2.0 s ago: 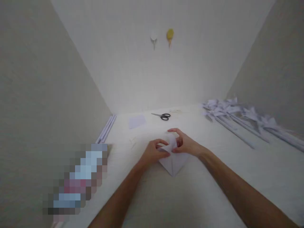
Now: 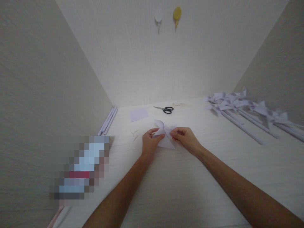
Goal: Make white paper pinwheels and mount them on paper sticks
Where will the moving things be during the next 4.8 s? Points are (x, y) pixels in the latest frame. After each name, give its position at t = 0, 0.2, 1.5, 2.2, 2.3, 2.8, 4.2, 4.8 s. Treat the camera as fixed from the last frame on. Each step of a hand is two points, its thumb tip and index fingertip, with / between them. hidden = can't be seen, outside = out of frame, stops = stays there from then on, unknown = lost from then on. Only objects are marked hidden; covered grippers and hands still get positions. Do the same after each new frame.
white paper pinwheel: (165, 134) (166, 134) (170, 132) (174, 151) (174, 151) (169, 134) stops
left hand: (165, 134)/(160, 129) (166, 135)/(161, 129) (169, 136)/(163, 128) (173, 150)/(171, 135) (172, 150)/(171, 135) (164, 136)/(159, 127) (166, 135)/(161, 129) (167, 136)/(161, 129)
right hand: (169, 133)/(171, 136) (169, 134)/(171, 137) (172, 132)/(178, 118) (176, 149)/(170, 126) (176, 150)/(170, 126) (181, 128)/(180, 125) (169, 134)/(170, 138) (169, 134)/(172, 138)

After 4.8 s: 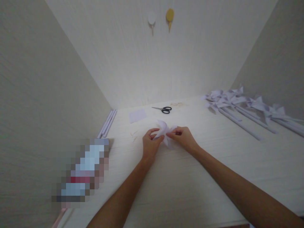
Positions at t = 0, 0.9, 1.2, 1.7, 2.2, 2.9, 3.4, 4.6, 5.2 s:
white paper pinwheel: (165, 133) (166, 133) (165, 133) (166, 133) (164, 132) (160, 150) (156, 167) (158, 129) (165, 127)
wooden toothpick: hidden hidden hidden hidden hidden hidden (132, 141) (178, 133) (172, 130)
left hand: (165, 136)/(160, 130) (165, 136)/(161, 129) (166, 136)/(161, 129) (166, 136)/(160, 130) (163, 135)/(158, 129) (159, 153)/(162, 140) (154, 172)/(166, 158) (158, 131)/(155, 129) (164, 129)/(159, 129)
right hand: (167, 134)/(170, 137) (167, 134)/(171, 138) (167, 135)/(171, 138) (167, 134)/(170, 138) (169, 133)/(167, 128) (158, 138)/(157, 137) (134, 143)/(133, 143) (178, 130)/(177, 129) (177, 132)/(173, 127)

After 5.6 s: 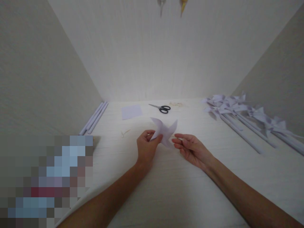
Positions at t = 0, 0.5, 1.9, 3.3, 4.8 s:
left hand: (163, 134)/(157, 133) (164, 136)/(158, 134) (165, 139)/(161, 136) (166, 141)/(163, 133) (165, 141)/(162, 135)
right hand: (182, 141)/(176, 136) (184, 140)/(181, 135) (172, 140)/(170, 139) (175, 141)/(172, 144) (174, 141)/(170, 144)

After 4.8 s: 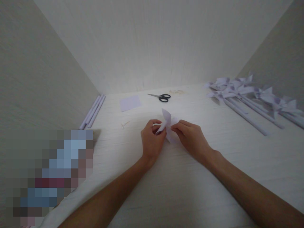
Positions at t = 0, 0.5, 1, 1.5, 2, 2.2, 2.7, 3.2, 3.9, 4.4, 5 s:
right hand: (175, 129)/(171, 132) (175, 128)/(169, 129) (170, 128)/(176, 133) (171, 127)/(175, 134) (173, 123)/(176, 133) (174, 121)/(176, 134) (170, 127)/(174, 133) (171, 124)/(173, 136) (172, 125)/(173, 130) stops

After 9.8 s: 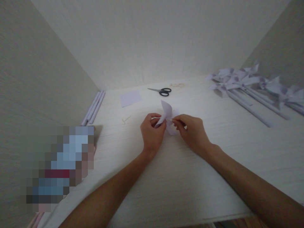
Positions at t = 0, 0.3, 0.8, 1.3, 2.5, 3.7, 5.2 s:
right hand: (175, 121)/(172, 123) (175, 120)/(172, 123) (174, 122)/(173, 125) (174, 123)/(174, 127) (169, 127)/(172, 126) (174, 122)/(173, 123) (175, 119)/(176, 124)

